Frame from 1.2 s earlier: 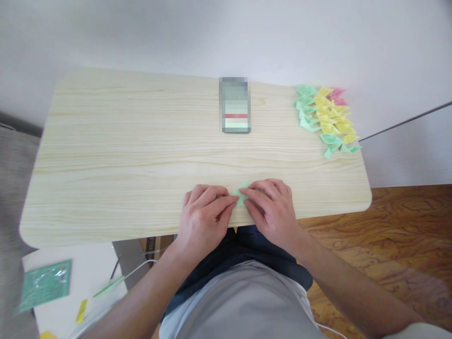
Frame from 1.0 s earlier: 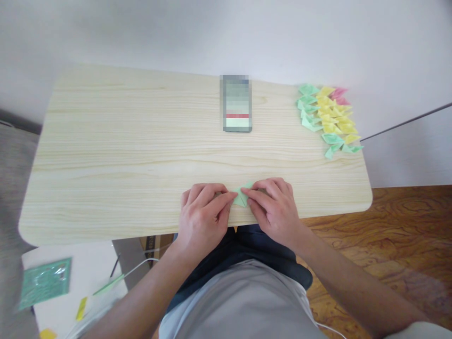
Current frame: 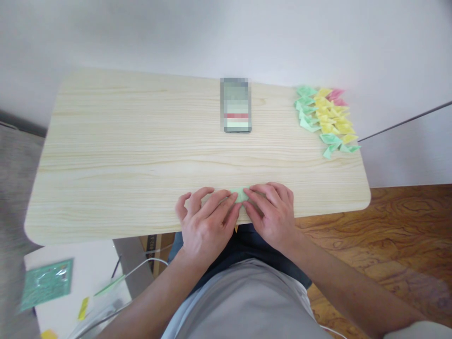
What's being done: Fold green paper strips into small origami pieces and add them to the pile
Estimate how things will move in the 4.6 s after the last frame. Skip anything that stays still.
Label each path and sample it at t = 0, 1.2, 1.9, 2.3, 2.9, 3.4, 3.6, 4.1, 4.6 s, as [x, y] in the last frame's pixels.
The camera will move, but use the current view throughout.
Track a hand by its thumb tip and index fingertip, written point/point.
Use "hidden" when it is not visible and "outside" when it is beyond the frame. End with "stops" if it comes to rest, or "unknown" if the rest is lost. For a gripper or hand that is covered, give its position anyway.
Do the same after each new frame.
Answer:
light green folded paper: [240, 196] [238, 198] [244, 201] [245, 210] [239, 214] [237, 215] stops
left hand: [235, 207]/[239, 198] [232, 212]/[238, 200] [233, 195]/[241, 195] [237, 219]/[243, 212] [233, 227]/[235, 224] [228, 224]/[233, 225] stops
right hand: [247, 205]/[244, 192] [244, 222]/[245, 201] [249, 209]/[249, 189] [249, 225]/[252, 206] [248, 225]/[245, 216] stops

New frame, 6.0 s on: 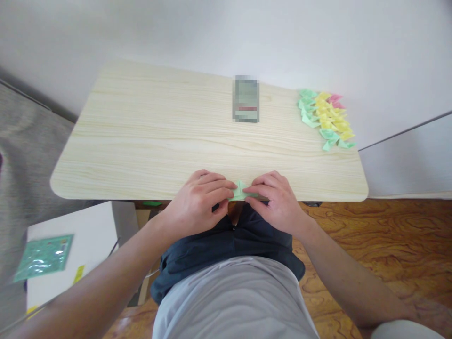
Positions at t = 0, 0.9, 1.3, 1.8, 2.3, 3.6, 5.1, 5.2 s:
light green folded paper: [239, 191] [239, 191] [238, 190] [237, 190] [236, 189] [240, 179] [241, 189] [240, 186]
left hand: [226, 202]/[236, 201] [231, 195]/[232, 195] [229, 195]/[232, 195] [228, 194]/[227, 195] [232, 196]/[232, 185] [233, 189]/[232, 183] [238, 204]/[235, 210] [238, 202]/[236, 210]
right hand: [248, 198]/[245, 194] [248, 193]/[249, 195] [247, 197]/[248, 194] [247, 190]/[249, 194] [246, 190]/[249, 193] [250, 186]/[249, 187] [248, 201]/[250, 176] [247, 200]/[244, 192]

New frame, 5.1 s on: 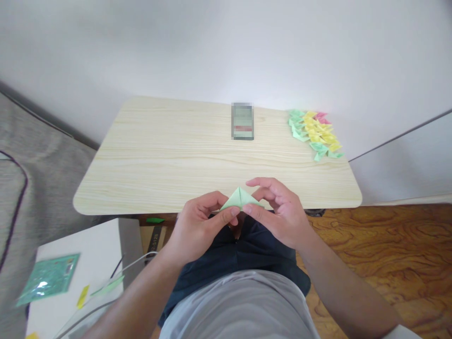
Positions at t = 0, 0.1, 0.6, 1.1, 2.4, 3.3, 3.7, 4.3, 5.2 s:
light green folded paper: [240, 199] [239, 196] [242, 195] [245, 194] [241, 199] [236, 187] stops
left hand: [238, 212]/[236, 218] [238, 210]/[236, 217] [236, 202]/[238, 213] [238, 202]/[241, 212] [237, 192]/[240, 184] [237, 180]/[242, 178] [232, 201]/[236, 197] [233, 194]/[231, 196] [235, 192]/[235, 195]
right hand: [246, 209]/[247, 186] [245, 208]/[243, 201] [252, 201]/[244, 209] [247, 203]/[244, 205] [247, 206]/[247, 201] [250, 195]/[244, 194] [246, 198]/[244, 197] [249, 192]/[250, 195] [243, 193]/[243, 194]

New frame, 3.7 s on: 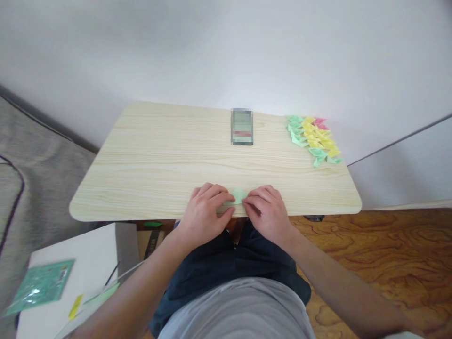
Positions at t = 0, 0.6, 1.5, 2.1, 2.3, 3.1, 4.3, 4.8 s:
light green folded paper: [238, 196] [238, 195] [237, 193] [238, 194] [238, 195] [239, 194] [238, 199] [235, 209]
left hand: [231, 207]/[235, 204] [232, 200]/[230, 202] [234, 199]/[234, 201] [233, 199]/[230, 200] [232, 199]/[229, 200] [227, 198]/[236, 201] [225, 209]/[233, 210] [224, 222]/[233, 219]
right hand: [245, 204]/[243, 203] [248, 199]/[249, 201] [243, 199]/[242, 200] [244, 199]/[247, 200] [245, 198]/[249, 198] [246, 199]/[250, 199] [233, 230]/[237, 204] [243, 219]/[242, 214]

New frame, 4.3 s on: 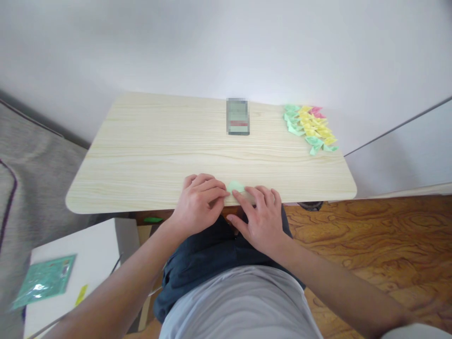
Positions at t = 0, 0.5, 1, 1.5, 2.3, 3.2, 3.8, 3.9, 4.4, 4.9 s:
light green folded paper: [234, 188] [232, 198] [232, 171] [230, 139] [233, 129] stops
left hand: [223, 198]/[230, 199] [222, 211]/[230, 207] [227, 172]/[229, 171] [230, 132]/[226, 137] [231, 127]/[233, 133] [233, 127]/[233, 128] [234, 127]/[233, 129] [235, 128]/[233, 129] [235, 133]/[231, 130] [234, 133]/[230, 129]
right hand: [231, 218]/[234, 193] [240, 207]/[239, 203] [240, 171]/[238, 172] [232, 139]/[234, 144] [238, 129]/[234, 132] [238, 128]/[236, 134] [238, 129]/[235, 134] [237, 131]/[235, 135] [237, 135]/[236, 139] [235, 136]/[234, 139]

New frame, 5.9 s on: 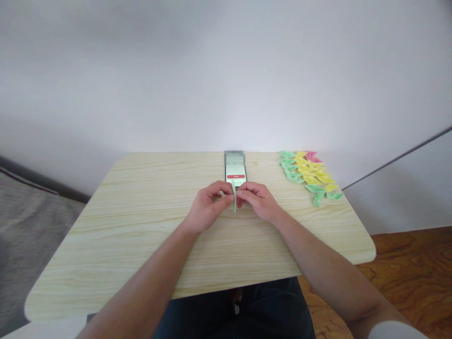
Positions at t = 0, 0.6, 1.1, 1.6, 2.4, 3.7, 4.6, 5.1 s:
left hand: [235, 197]/[234, 198] [237, 201]/[236, 202] [234, 199]/[234, 196] [231, 202]/[236, 198] [235, 215]/[227, 210] [229, 193]/[231, 189] [231, 194]/[228, 194] [235, 197]/[232, 197]
right hand: [237, 193]/[238, 200] [236, 195]/[239, 202] [234, 197]/[239, 200] [240, 198]/[245, 190] [244, 199]/[234, 194] [239, 195]/[238, 195] [238, 200]/[237, 202] [238, 200]/[237, 201]

